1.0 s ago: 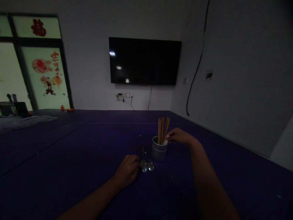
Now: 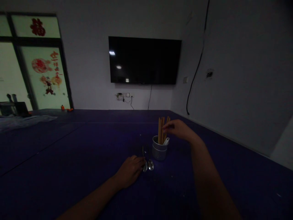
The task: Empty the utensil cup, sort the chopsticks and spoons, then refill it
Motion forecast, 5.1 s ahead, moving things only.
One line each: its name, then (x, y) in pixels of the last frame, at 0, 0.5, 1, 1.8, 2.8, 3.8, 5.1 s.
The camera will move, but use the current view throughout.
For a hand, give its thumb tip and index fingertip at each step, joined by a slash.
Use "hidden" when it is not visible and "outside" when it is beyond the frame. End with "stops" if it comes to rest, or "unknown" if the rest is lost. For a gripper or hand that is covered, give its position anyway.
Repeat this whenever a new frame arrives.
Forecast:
metal spoon: (144, 162) (141, 160) (141, 159) (138, 153) (166, 130) (157, 133) (155, 133)
left hand: (141, 169)/(148, 164) (143, 170)/(143, 166) (143, 171)/(146, 164) (143, 170)/(146, 169) (140, 168)/(146, 168) (137, 171)/(147, 169) (138, 171)/(143, 172)
right hand: (164, 132)/(161, 131) (151, 137)/(148, 136) (141, 150)/(138, 151) (135, 148)/(138, 153) (165, 122)/(165, 126) (157, 133)/(157, 137) (145, 150)/(143, 151)

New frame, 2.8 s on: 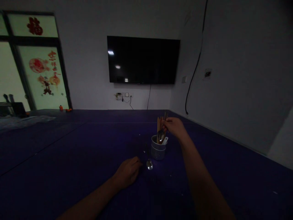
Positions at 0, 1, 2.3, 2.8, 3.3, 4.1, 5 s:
metal spoon: (163, 130) (154, 133) (152, 133) (152, 133) (152, 133) (152, 133) hidden
metal spoon: (149, 163) (149, 163) hidden hidden (145, 135) (158, 129) hidden
right hand: (162, 122)/(162, 125) (154, 132)/(155, 137) (142, 150)/(140, 151) (142, 148)/(138, 149) (145, 133)/(142, 121) (157, 129)/(154, 127) (157, 130)/(154, 125)

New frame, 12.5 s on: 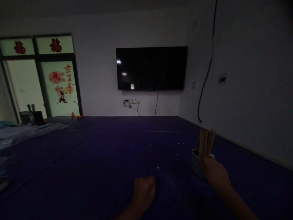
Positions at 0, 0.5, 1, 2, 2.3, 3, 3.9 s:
white ceramic spoon: (212, 156) (161, 154) (128, 147) (125, 147) stops
gray utensil cup: (200, 164) (153, 164) (123, 157) (118, 155) stops
bunch of wooden chopsticks: (206, 144) (153, 143) (120, 139) (116, 138) stops
left hand: (152, 181)/(152, 191) (156, 182)/(141, 157) (130, 159)/(118, 149) (124, 156)/(114, 146) (118, 150)/(106, 145) (122, 137)/(115, 134) (118, 139)/(117, 138)
right hand: (201, 162)/(197, 162) (157, 166)/(152, 164) (156, 174)/(147, 176) (156, 181)/(151, 185) (156, 180)/(150, 185) (156, 181)/(150, 185) (153, 180)/(148, 184)

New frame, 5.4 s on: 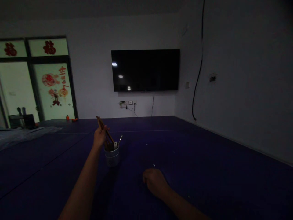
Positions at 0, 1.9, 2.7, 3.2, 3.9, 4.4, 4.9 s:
bunch of wooden chopsticks: (105, 131) (87, 163) (82, 170) (82, 170) (83, 168) stops
left hand: (107, 125)/(108, 129) (95, 160)/(90, 160) (86, 170)/(81, 176) (88, 170)/(85, 169) (86, 168)/(84, 169) (87, 169)/(87, 166) (87, 170)/(88, 166)

